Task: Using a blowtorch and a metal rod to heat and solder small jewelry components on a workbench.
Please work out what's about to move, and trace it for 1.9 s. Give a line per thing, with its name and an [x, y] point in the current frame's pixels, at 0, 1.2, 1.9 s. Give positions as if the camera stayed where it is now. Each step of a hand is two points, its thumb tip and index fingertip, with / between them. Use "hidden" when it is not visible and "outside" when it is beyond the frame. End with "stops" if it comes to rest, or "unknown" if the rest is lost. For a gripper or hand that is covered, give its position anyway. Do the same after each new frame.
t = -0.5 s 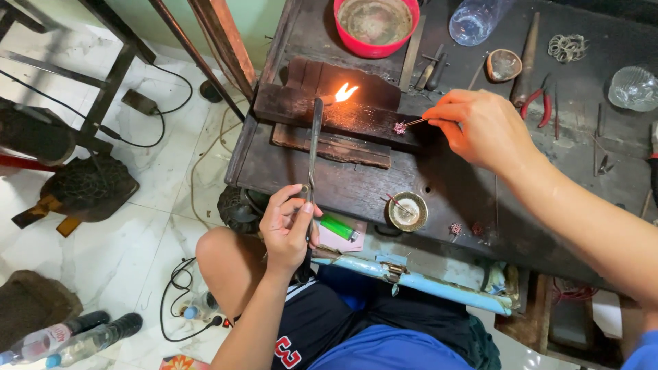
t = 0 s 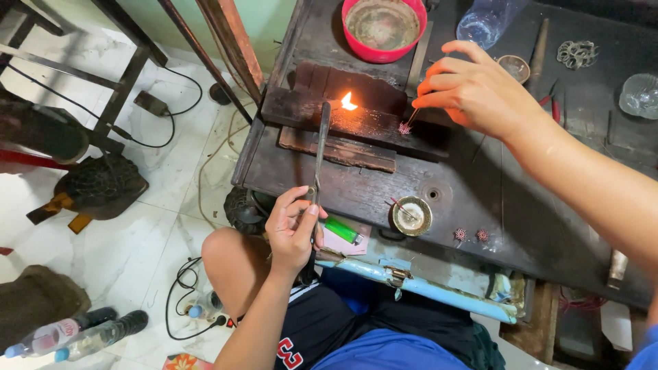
dark metal tweezers: [479, 147] [428, 139] [432, 132]
right hand: [444, 95]/[415, 105] [429, 143]/[426, 138] [432, 138]/[432, 132]

